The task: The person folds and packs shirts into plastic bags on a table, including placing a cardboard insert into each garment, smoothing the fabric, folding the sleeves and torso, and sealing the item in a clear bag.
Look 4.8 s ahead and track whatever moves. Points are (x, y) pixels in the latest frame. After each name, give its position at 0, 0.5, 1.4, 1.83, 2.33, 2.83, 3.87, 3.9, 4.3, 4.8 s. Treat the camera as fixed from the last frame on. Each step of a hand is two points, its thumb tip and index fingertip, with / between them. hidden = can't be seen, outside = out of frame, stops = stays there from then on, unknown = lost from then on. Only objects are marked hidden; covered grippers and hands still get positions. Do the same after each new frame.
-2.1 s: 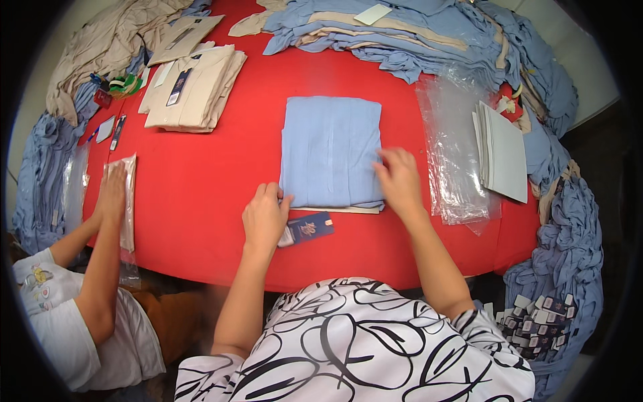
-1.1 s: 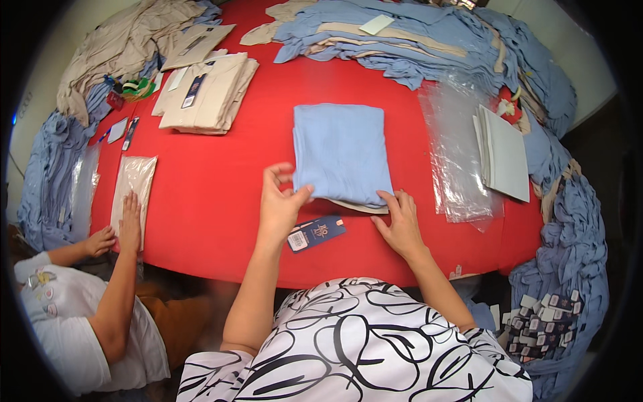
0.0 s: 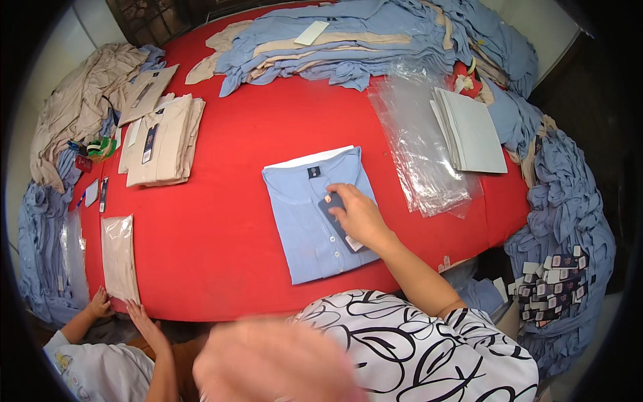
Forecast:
clear plastic bag: hidden hidden (414, 150) (428, 152) (375, 187) (378, 215) (394, 244) (390, 247) (372, 264) (384, 269)
right hand: (324, 210)/(324, 188) (336, 181)/(328, 167) (409, 156)/(414, 147) (443, 125)/(442, 126) (415, 155)/(414, 139) (410, 143)/(406, 153) (447, 202)/(436, 187) (443, 202)/(433, 192) (437, 217)/(427, 219) (448, 226)/(443, 222)

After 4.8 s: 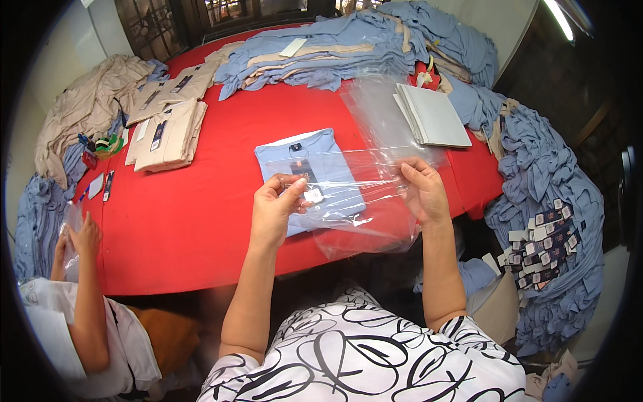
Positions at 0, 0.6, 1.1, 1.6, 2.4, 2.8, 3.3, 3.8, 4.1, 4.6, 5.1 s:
clear plastic bag: (357, 199) (355, 272) (319, 265) (316, 260) (312, 260) (322, 263) (325, 297) (316, 247) (309, 230) (305, 221) (308, 223)
left hand: (299, 179)/(299, 179) (296, 271)/(295, 259) (267, 249)/(273, 248) (268, 234)/(271, 234) (265, 231)/(269, 236) (281, 251)/(284, 264) (297, 299)/(300, 309) (270, 239)/(279, 248) (261, 222)/(269, 232) (262, 204)/(268, 212) (246, 209)/(249, 199)
right hand: (406, 162)/(401, 160) (421, 210)/(418, 207) (356, 222)/(355, 221) (350, 216)/(349, 214) (350, 253)/(338, 254) (347, 251)/(346, 252) (356, 295)/(355, 295) (349, 227)/(347, 225) (340, 192)/(338, 192) (340, 180)/(337, 181) (358, 195)/(348, 183)

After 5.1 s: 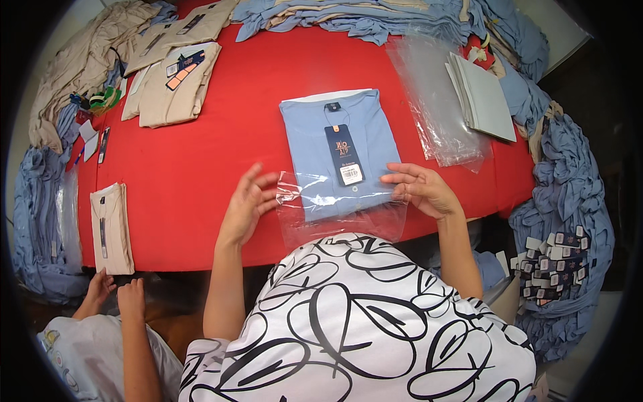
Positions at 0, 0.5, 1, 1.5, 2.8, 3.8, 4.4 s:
clear plastic bag: (342, 206) (343, 207) (339, 211) (344, 223) (346, 219) (354, 208) (359, 196)
left hand: (266, 183)/(269, 167) (274, 187)/(275, 186) (296, 225)/(296, 215) (305, 232)/(293, 227) (300, 197)/(297, 198) (304, 195)/(297, 190) (317, 190)/(310, 190)
right hand: (405, 182)/(392, 162) (418, 164)/(415, 159) (389, 191)/(394, 183) (417, 194)/(410, 186) (411, 187)/(408, 187) (405, 168)/(402, 163) (404, 161)/(406, 160)

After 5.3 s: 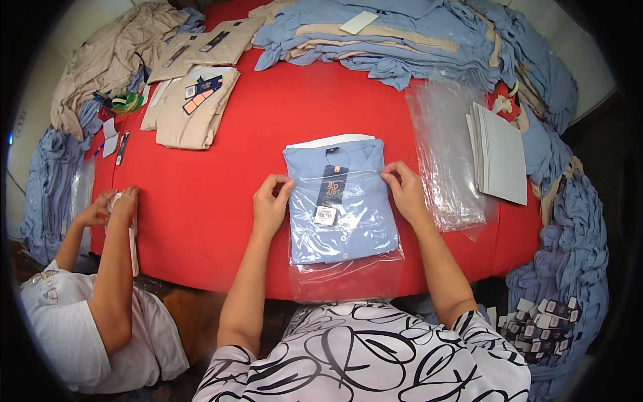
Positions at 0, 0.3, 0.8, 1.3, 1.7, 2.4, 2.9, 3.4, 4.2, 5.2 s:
folded light blue shirt with hang tag: (340, 200) (339, 199) (336, 233) (315, 212) (286, 218) (284, 207) (285, 204) (284, 203) (284, 203) (296, 179)
clear plastic bag: (344, 237) (341, 230) (336, 227) (322, 201) (288, 217) (303, 214) (303, 210) (298, 209) (301, 208) (315, 186)
left hand: (294, 187)/(291, 188) (296, 187)/(291, 181) (286, 157)/(286, 162) (321, 106)/(301, 106) (362, 220)/(357, 211) (274, 202)/(274, 186) (274, 200)/(268, 183) (273, 202)/(260, 180) (290, 208)/(274, 183) (328, 225)/(331, 202)
right hand: (382, 181)/(384, 178) (376, 178)/(378, 171) (382, 164)/(383, 158) (395, 169)/(393, 164) (373, 215)/(363, 215) (336, 220)/(341, 212) (333, 225)/(330, 213) (325, 223)/(320, 208) (342, 230)/(326, 224) (340, 222)/(340, 205)

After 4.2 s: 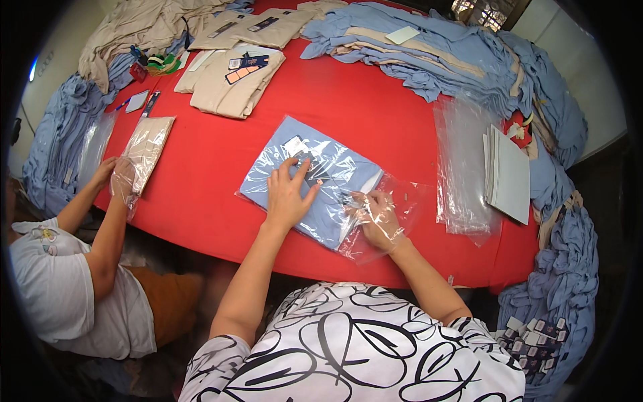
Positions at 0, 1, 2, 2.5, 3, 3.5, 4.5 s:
folded light blue shirt with hang tag: (312, 182) (332, 160) (338, 225) (337, 221) (336, 224) (327, 226) (315, 227)
clear plastic bag: (328, 190) (348, 169) (344, 217) (343, 214) (341, 220) (337, 224) (328, 227)
left hand: (318, 188)/(307, 161) (354, 207)/(361, 186) (328, 181)/(327, 176) (332, 176)/(332, 174) (332, 179)/(332, 177) (357, 169)/(357, 165) (268, 220)/(250, 205)
right hand: (362, 217)/(348, 209) (364, 206)/(366, 192) (362, 172)/(369, 169) (364, 162)/(371, 163) (377, 164)/(382, 166) (381, 187)/(374, 183) (376, 265)/(381, 256)

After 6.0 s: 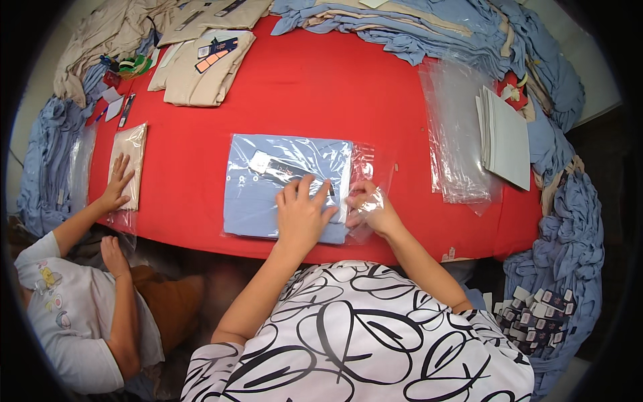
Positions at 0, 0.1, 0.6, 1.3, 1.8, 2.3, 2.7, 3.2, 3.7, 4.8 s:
folded light blue shirt with hang tag: (287, 188) (285, 186) (276, 175) (279, 175) (288, 180) (291, 183) (327, 101) (346, 131) (337, 130) (337, 130)
clear plastic bag: (304, 189) (303, 188) (296, 178) (301, 177) (303, 182) (303, 190) (324, 131) (349, 155) (342, 155) (342, 155)
left hand: (331, 208)/(325, 180) (327, 206)/(327, 181) (300, 216)/(312, 199) (316, 216)/(316, 188) (320, 231)/(330, 209) (319, 233)/(322, 201) (342, 207)/(335, 177) (289, 194)/(300, 178) (313, 208)/(315, 193) (316, 214)/(337, 195)
right hand: (346, 199)/(349, 195) (342, 197)/(343, 192) (331, 224)/(326, 219) (341, 210)/(334, 207) (355, 212)/(362, 195) (360, 222)/(347, 210) (326, 210)/(319, 176) (361, 114)/(360, 91) (323, 104)/(337, 78) (355, 144)/(370, 113)

